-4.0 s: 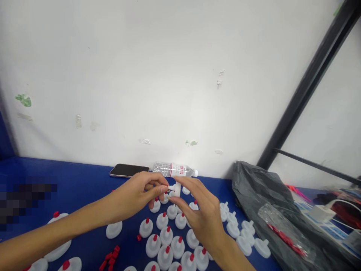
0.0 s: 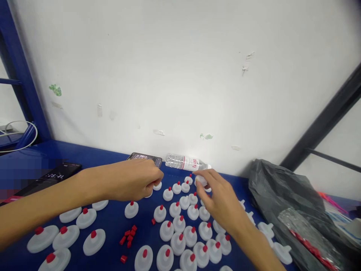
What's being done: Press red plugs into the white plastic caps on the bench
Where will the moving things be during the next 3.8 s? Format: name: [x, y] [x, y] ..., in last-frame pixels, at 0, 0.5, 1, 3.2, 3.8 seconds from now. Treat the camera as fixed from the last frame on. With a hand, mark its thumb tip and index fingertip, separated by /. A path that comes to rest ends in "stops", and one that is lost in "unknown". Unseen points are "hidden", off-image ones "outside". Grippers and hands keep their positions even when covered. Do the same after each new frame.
white plastic cap: [200, 181] [183, 196] [188, 189] hidden hidden
white plastic cap: [241, 205] [241, 205] [241, 205] [241, 205] [236, 185]
small red plug: [155, 183] [173, 190] [175, 186] hidden hidden
left hand: [145, 182]/[143, 193] [169, 194]/[172, 198] [174, 187]/[168, 192] [132, 201]/[128, 209] [132, 221]/[131, 226]
right hand: [198, 181]/[192, 174] [176, 202]/[180, 180] [183, 196]/[185, 178] [241, 194]/[242, 193] [234, 184]/[236, 184]

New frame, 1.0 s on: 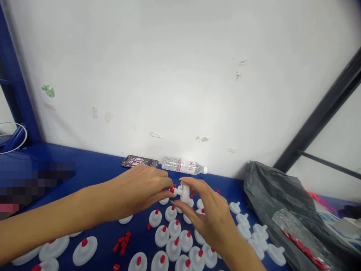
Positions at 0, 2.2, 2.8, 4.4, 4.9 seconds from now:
white plastic cap: [235, 207] [235, 207] [230, 188] [180, 196] [180, 195]
left hand: [170, 191]/[164, 196] [127, 205]/[122, 214] [127, 227]/[125, 232] unknown
right hand: [178, 200]/[181, 182] [236, 196]/[238, 195] [230, 186]/[232, 186] [176, 203]/[176, 187] [179, 201]/[177, 186]

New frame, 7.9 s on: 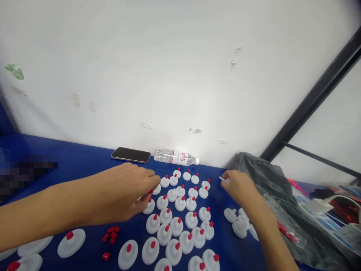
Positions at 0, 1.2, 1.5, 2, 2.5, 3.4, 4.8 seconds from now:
white plastic cap: [225, 180] [178, 188] [177, 187] [180, 183] [175, 192] hidden hidden
small red plug: [151, 191] [166, 178] [166, 179] [168, 178] [167, 177] hidden hidden
left hand: [142, 194]/[142, 200] [168, 178]/[165, 185] [168, 179]/[165, 185] [166, 179]/[151, 194] [168, 184]/[144, 211] [144, 180]/[133, 189] unknown
right hand: [218, 180]/[222, 178] [166, 191]/[169, 182] [164, 195]/[167, 180] [170, 189]/[175, 172] [166, 197]/[168, 182] [183, 180]/[177, 173] [182, 181]/[177, 187]

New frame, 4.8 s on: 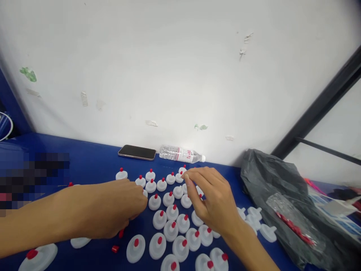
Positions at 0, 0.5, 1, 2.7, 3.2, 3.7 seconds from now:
white plastic cap: [250, 228] [250, 228] [250, 228] [171, 205] [190, 186] hidden
small red plug: hidden hidden hidden [182, 188] [190, 182] [185, 176]
right hand: [189, 178]/[183, 184] [203, 164]/[199, 170] [273, 204]/[269, 204] [176, 201]/[188, 173] [190, 190]/[195, 174] [190, 189]/[193, 169]

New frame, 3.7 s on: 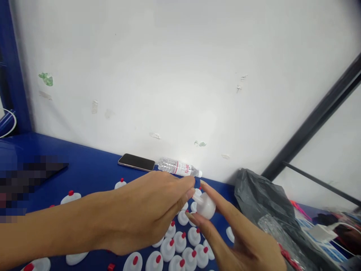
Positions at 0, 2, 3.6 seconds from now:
white plastic cap: [247, 242] [247, 242] [250, 220]
left hand: [189, 194]/[174, 213] [117, 214]/[133, 224] [149, 208]/[149, 225]

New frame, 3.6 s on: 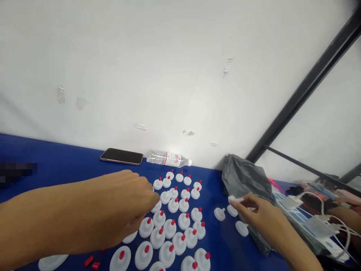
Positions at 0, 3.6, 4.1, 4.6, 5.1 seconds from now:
white plastic cap: [242, 228] [242, 228] [226, 219] [232, 210] hidden
left hand: [134, 203]/[134, 220] [99, 237]/[115, 240] unknown

